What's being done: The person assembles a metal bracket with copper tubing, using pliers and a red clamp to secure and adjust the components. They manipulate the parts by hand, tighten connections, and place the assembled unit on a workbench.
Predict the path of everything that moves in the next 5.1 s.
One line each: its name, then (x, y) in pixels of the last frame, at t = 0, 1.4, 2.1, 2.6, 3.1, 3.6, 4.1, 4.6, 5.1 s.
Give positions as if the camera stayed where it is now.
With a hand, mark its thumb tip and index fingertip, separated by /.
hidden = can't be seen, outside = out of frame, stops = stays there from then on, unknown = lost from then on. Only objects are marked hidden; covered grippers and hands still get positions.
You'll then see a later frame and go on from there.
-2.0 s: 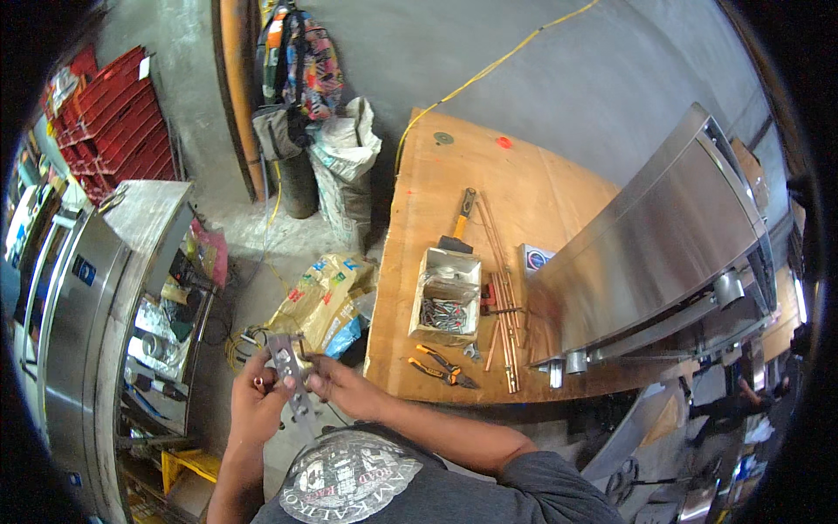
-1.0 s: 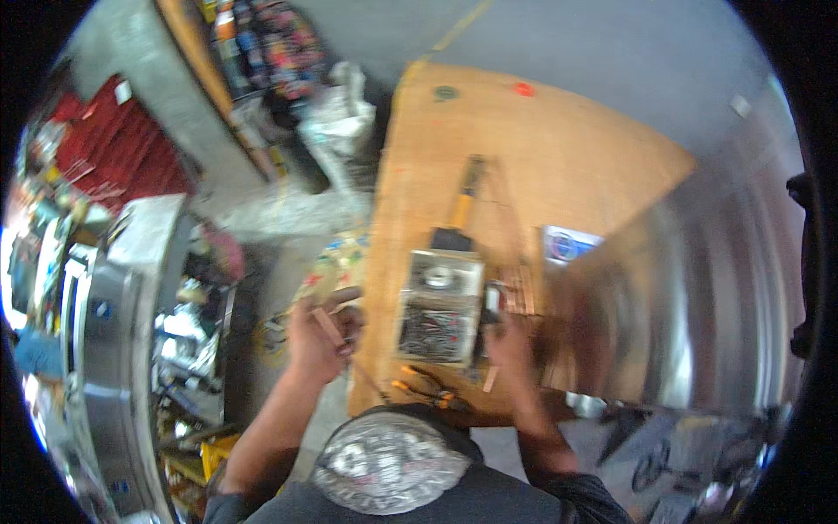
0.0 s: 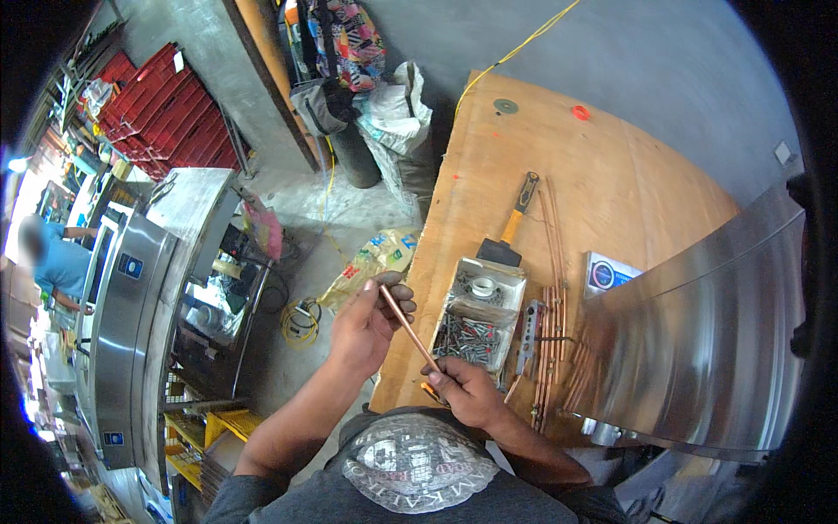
left hand: (368, 281)/(397, 279) (334, 393)/(333, 391) (323, 450)/(326, 456) (319, 445)/(321, 447) (326, 450)/(329, 456) (317, 454)/(323, 464) (314, 463)/(317, 469) (221, 397)/(225, 400) (162, 410)/(159, 420)
right hand: (432, 376)/(429, 374) (529, 366)/(538, 354) (464, 394)/(480, 373) (468, 389)/(478, 369) (435, 369)/(433, 361) (410, 375)/(409, 360) (404, 375)/(404, 361) (292, 288)/(291, 274) (237, 271)/(239, 262)

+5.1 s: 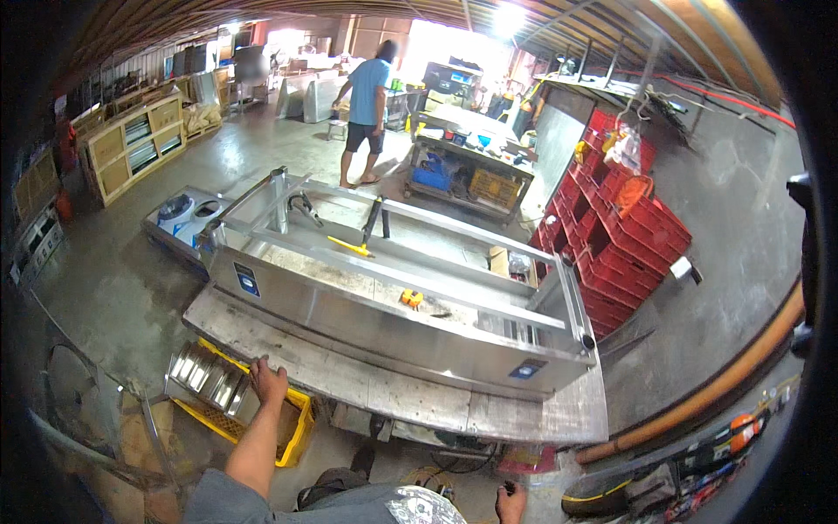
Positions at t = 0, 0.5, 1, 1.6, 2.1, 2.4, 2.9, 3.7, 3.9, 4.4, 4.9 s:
left hand: (282, 371)/(264, 358) (280, 359)/(261, 349) (281, 353)/(259, 348) (274, 354)/(253, 348) (275, 351)/(254, 347) (277, 352)/(255, 347) (274, 352)/(254, 347) (276, 351)/(255, 346) (274, 352)/(253, 348) (267, 350)/(248, 346) (267, 351)/(247, 347)
right hand: (500, 489)/(508, 483) (515, 428)/(529, 424) (500, 416)/(523, 419) (497, 419)/(519, 421) (497, 418)/(519, 421) (497, 418)/(519, 420) (495, 417)/(517, 420) stops

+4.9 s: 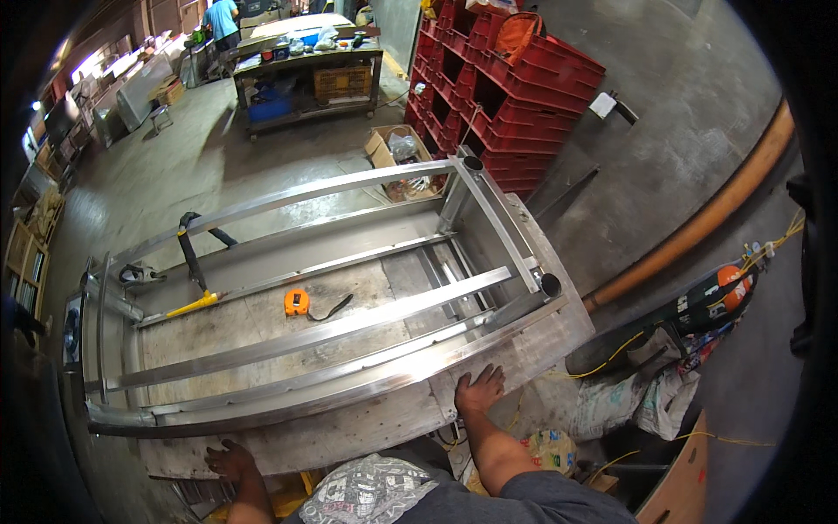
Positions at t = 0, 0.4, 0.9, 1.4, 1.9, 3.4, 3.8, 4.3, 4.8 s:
left hand: (223, 443)/(207, 450) (227, 441)/(210, 450) (226, 442)/(210, 451) (228, 441)/(211, 450) (230, 444)/(212, 451) (394, 450)/(381, 432) (490, 488)/(484, 478) outside unknown
right hand: (468, 376)/(494, 366) (471, 375)/(496, 365) (474, 374)/(498, 363) (476, 373)/(500, 363) (473, 374)/(498, 364) outside outside outside outside

